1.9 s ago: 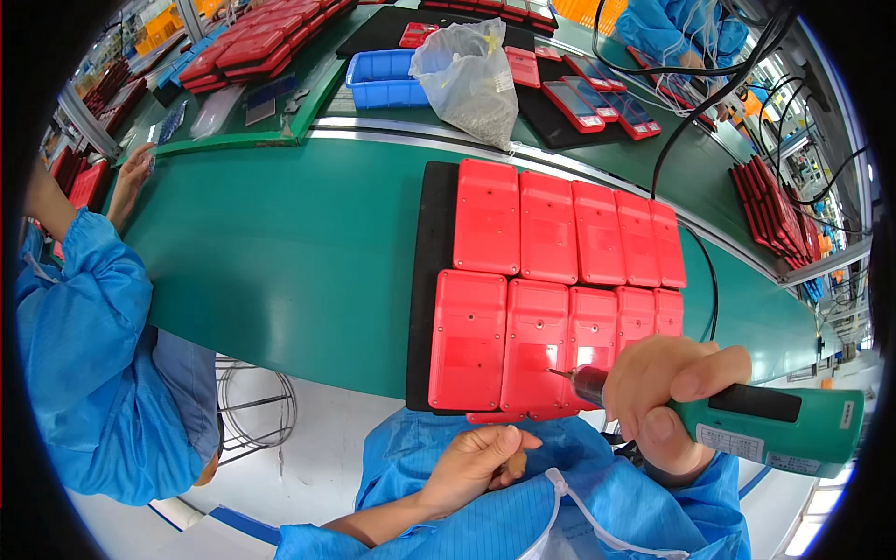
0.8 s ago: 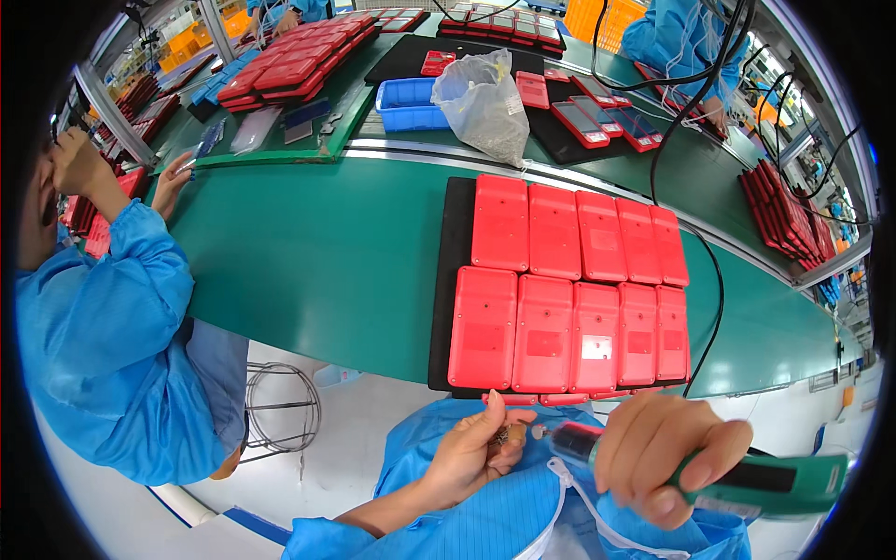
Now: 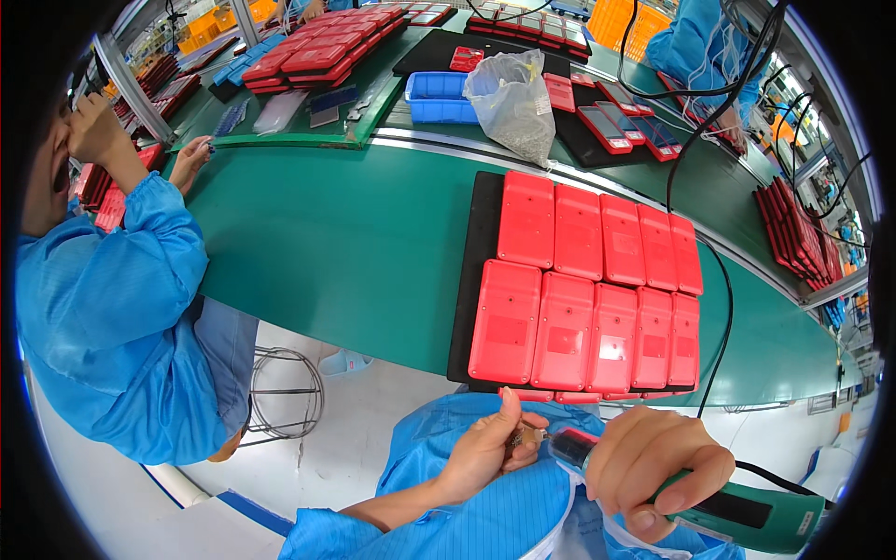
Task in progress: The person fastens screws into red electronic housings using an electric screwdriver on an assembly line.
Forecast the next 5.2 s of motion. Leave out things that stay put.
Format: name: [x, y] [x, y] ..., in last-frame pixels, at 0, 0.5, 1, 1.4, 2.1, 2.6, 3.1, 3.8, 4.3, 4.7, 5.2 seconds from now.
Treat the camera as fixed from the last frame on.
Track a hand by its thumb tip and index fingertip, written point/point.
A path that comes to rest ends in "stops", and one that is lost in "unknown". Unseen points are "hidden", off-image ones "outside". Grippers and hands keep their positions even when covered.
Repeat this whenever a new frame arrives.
green electric screwdriver: [700, 497] [691, 482] [683, 363] [659, 346] [648, 255] [744, 319] [725, 313] [565, 264] [665, 287] [807, 319] [814, 326]
black tray of red housings: [584, 283] [584, 283] [584, 283] [584, 283] [584, 283] [609, 292] [617, 294] [375, 267] [316, 256] [214, 189] [214, 189]
left hand: [504, 388]/[544, 427] [499, 385]/[556, 412] [515, 401]/[546, 411] [510, 407]/[534, 409] [463, 388]/[478, 373] [441, 381]/[467, 372] [456, 342]/[468, 371] [216, 316]/[238, 287] [385, 314]/[402, 307] [401, 314]/[408, 313] [651, 293]/[656, 305]
right hand: [618, 520]/[669, 496] [617, 506]/[670, 480] [584, 375]/[622, 332] [553, 359]/[586, 318] [519, 300]/[532, 265] [734, 323]/[730, 305] [710, 321]/[708, 305] [539, 264]/[540, 250] [645, 313]/[626, 276] [795, 323]/[794, 300] [804, 319]/[805, 297]

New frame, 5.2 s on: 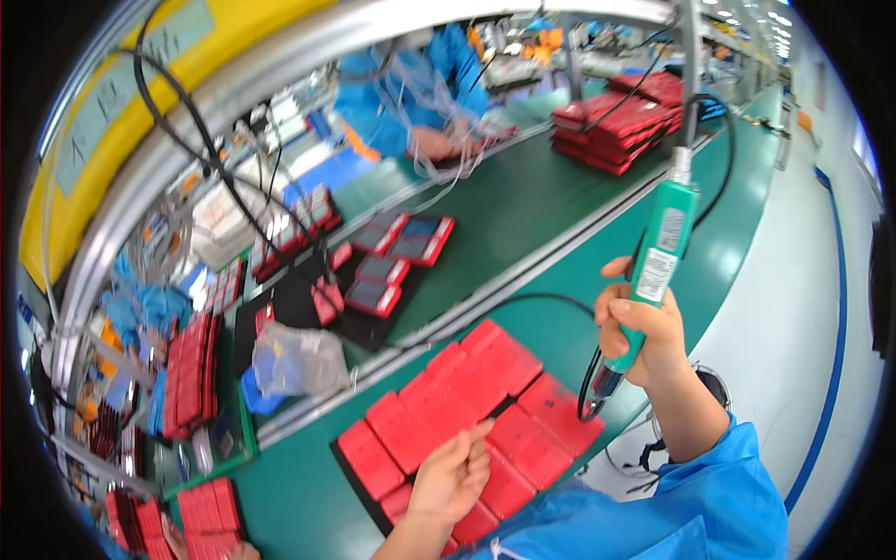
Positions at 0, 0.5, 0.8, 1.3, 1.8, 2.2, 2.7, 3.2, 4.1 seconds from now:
green electric screwdriver: [648, 280] [613, 330] [587, 347] [576, 355] [585, 267] [566, 290] [552, 304] [542, 301] [558, 281]
left hand: [460, 433]/[485, 425] [461, 406]/[493, 410] [463, 405]/[494, 417] [467, 407]/[498, 420] [480, 417]/[508, 410] [478, 426]/[500, 425] [485, 426]/[504, 413] [477, 427]/[494, 420] [473, 413]/[487, 417]
right hand: [621, 302]/[609, 267] [574, 350]/[584, 303] [544, 379]/[559, 332] [537, 391]/[555, 343] [565, 288]/[581, 241] [525, 321]/[527, 287] [517, 333]/[514, 300] [511, 330]/[508, 298] [499, 326]/[493, 317]

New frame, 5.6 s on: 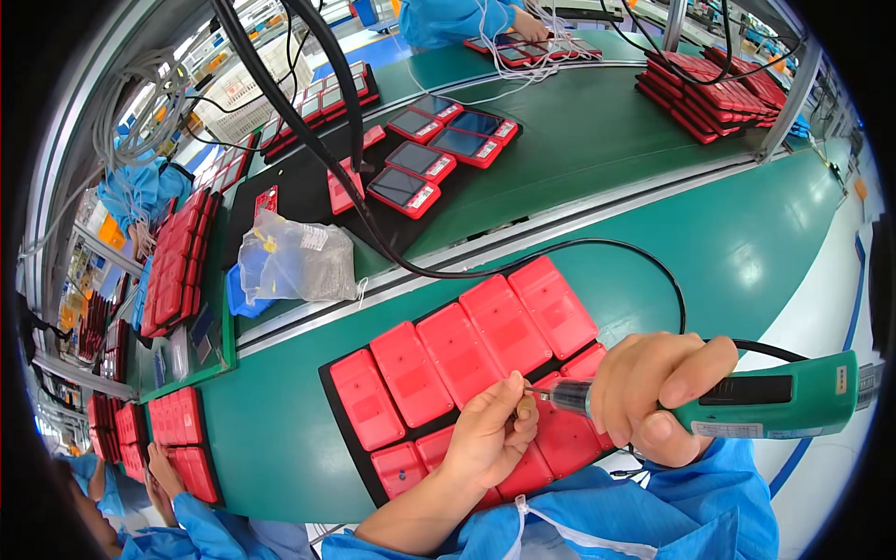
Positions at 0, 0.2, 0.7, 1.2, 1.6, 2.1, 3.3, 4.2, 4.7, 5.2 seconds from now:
green electric screwdriver: [721, 402] [716, 402] [646, 317] [630, 319] [600, 262] [628, 253] [756, 416] [764, 462] [752, 435] [743, 417]
handful of small screws: hidden hidden [512, 432] [504, 431] [511, 428] hidden hidden hidden [525, 449] [534, 457]
left hand: [508, 376]/[528, 387] [513, 375]/[532, 388] [505, 400]/[528, 393] [494, 393]/[516, 403] [504, 388]/[524, 396] [527, 404]/[525, 414] [580, 451]/[573, 447] [598, 459]/[592, 450] [514, 424]/[531, 413] [523, 431]/[547, 429]
right hand: [628, 419]/[673, 389] [622, 425]/[666, 394] [557, 324]/[568, 295] [547, 328]/[559, 299] [516, 292]/[523, 276] [547, 289]/[552, 231] [690, 440]/[719, 393] [703, 480]/[735, 453] [688, 424]/[708, 407] [670, 412]/[689, 393]

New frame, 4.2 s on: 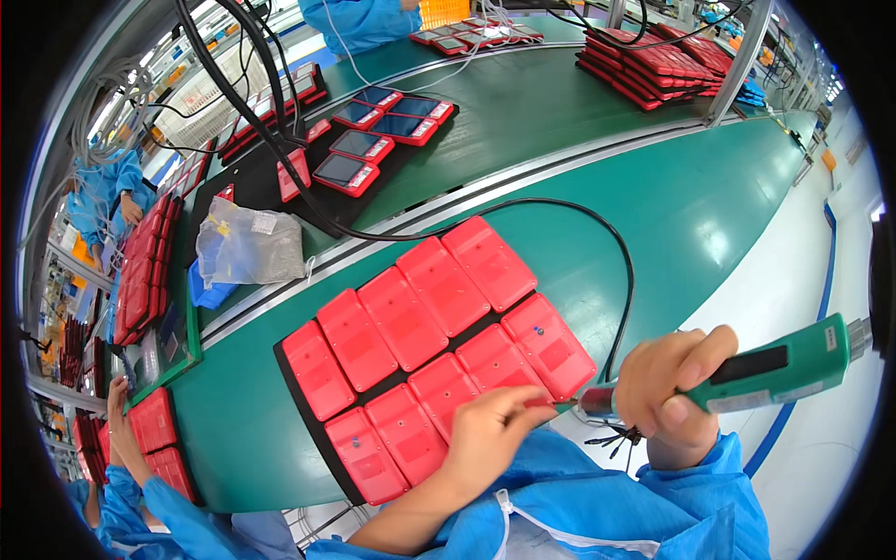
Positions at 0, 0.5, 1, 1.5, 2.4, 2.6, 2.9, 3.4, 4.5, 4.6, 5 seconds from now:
green electric screwdriver: [728, 381] [709, 358] [695, 342] [677, 326] [702, 455] [698, 465] [679, 489] [659, 419] [623, 379] [624, 402] [675, 486]
handful of small screws: hidden [470, 405] [480, 412] [492, 424] [514, 443] [515, 443] [517, 448] [507, 476] hidden hidden hidden
left hand: [552, 413]/[544, 405] [455, 379]/[472, 367] [465, 385]/[490, 382] [482, 386]/[498, 387] [504, 398]/[525, 421] [506, 399]/[526, 424] [507, 407]/[530, 422] [501, 449]/[528, 437] [489, 444]/[514, 445] [486, 454]/[507, 452] [477, 455]/[499, 451]
right hand: [659, 410]/[687, 373] [633, 355]/[650, 331] [613, 347]/[628, 322] [593, 331]/[607, 320] [627, 488]/[681, 449] [615, 495]/[668, 463] [600, 503]/[651, 488] [580, 411]/[604, 392] [539, 377]/[550, 363] [541, 393]/[551, 381] [621, 497]/[675, 464]

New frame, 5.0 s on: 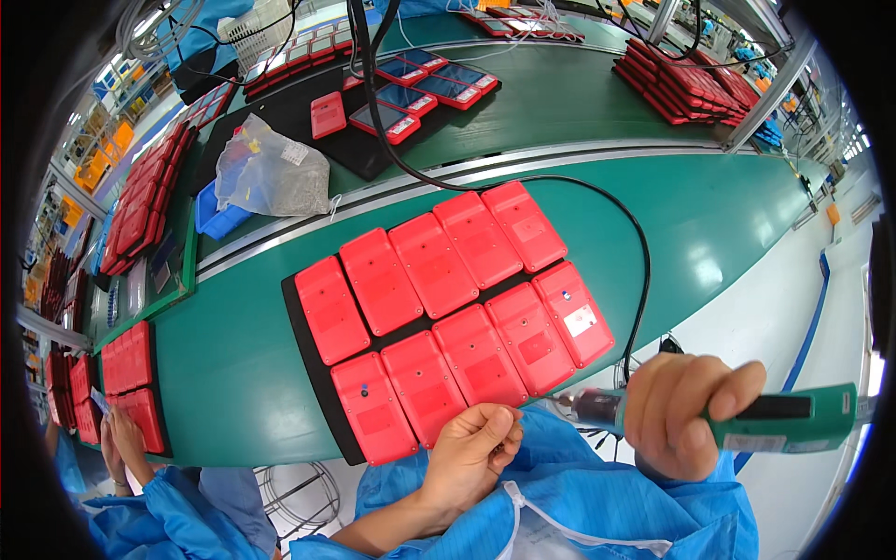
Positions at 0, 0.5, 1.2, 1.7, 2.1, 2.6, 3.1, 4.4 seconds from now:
green electric screwdriver: [728, 417] [703, 436] [688, 470] [664, 500] [626, 513] [640, 473] [640, 422] [616, 352]
handful of small screws: hidden hidden hidden hidden hidden [509, 447] [490, 476] hidden
left hand: [498, 412]/[519, 411] [491, 401]/[521, 417] [483, 406]/[507, 406] [468, 406]/[500, 426] [477, 405]/[506, 418] [497, 411]/[533, 413] [491, 434]/[513, 446] [485, 437]/[511, 433]
right hand: [678, 432]/[726, 396] [664, 465]/[698, 433] [659, 496]/[696, 466] [613, 530]/[654, 501] [598, 546]/[642, 518] [592, 485]/[640, 471] [559, 413]/[588, 397] [516, 373]/[523, 349]

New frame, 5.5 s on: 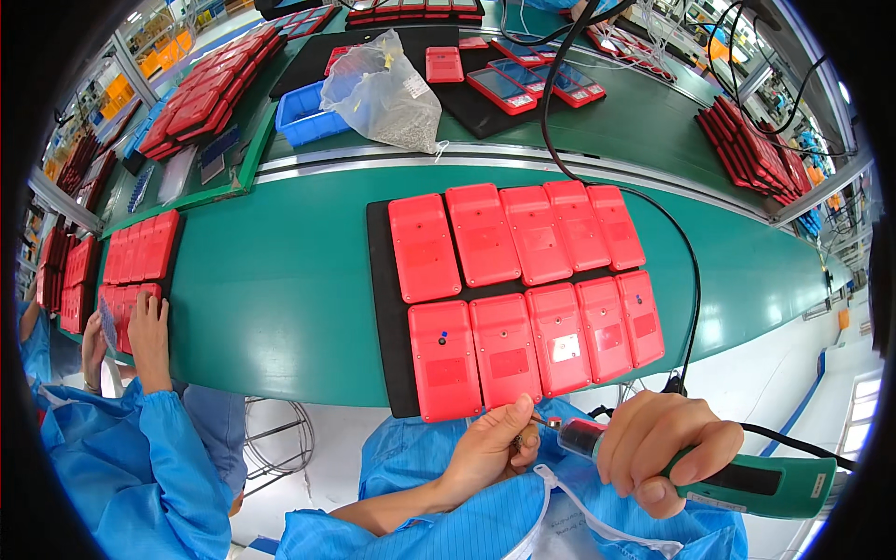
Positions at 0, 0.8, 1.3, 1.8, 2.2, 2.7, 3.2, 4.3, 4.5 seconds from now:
green electric screwdriver: [714, 473] [664, 427] [665, 397] [665, 364] [730, 449] [750, 430] [776, 358] [683, 209] [683, 206]
handful of small screws: hidden hidden hidden hidden [503, 423] hidden hidden [512, 347] [507, 350]
left hand: [515, 395]/[535, 424] [514, 428]/[533, 430] [511, 434]/[538, 439] [503, 410]/[523, 425] [498, 374]/[524, 406] [514, 359]/[530, 400] [541, 339]/[552, 376] [500, 305]/[525, 311] [507, 307]/[530, 308]
right hand: [635, 488]/[686, 465] [581, 415]/[621, 406] [572, 394]/[607, 380] [568, 367]/[585, 366] [652, 470]/[716, 432] [683, 447]/[727, 420] [745, 391]/[766, 357] [616, 203]/[623, 195] [618, 197]/[624, 182]

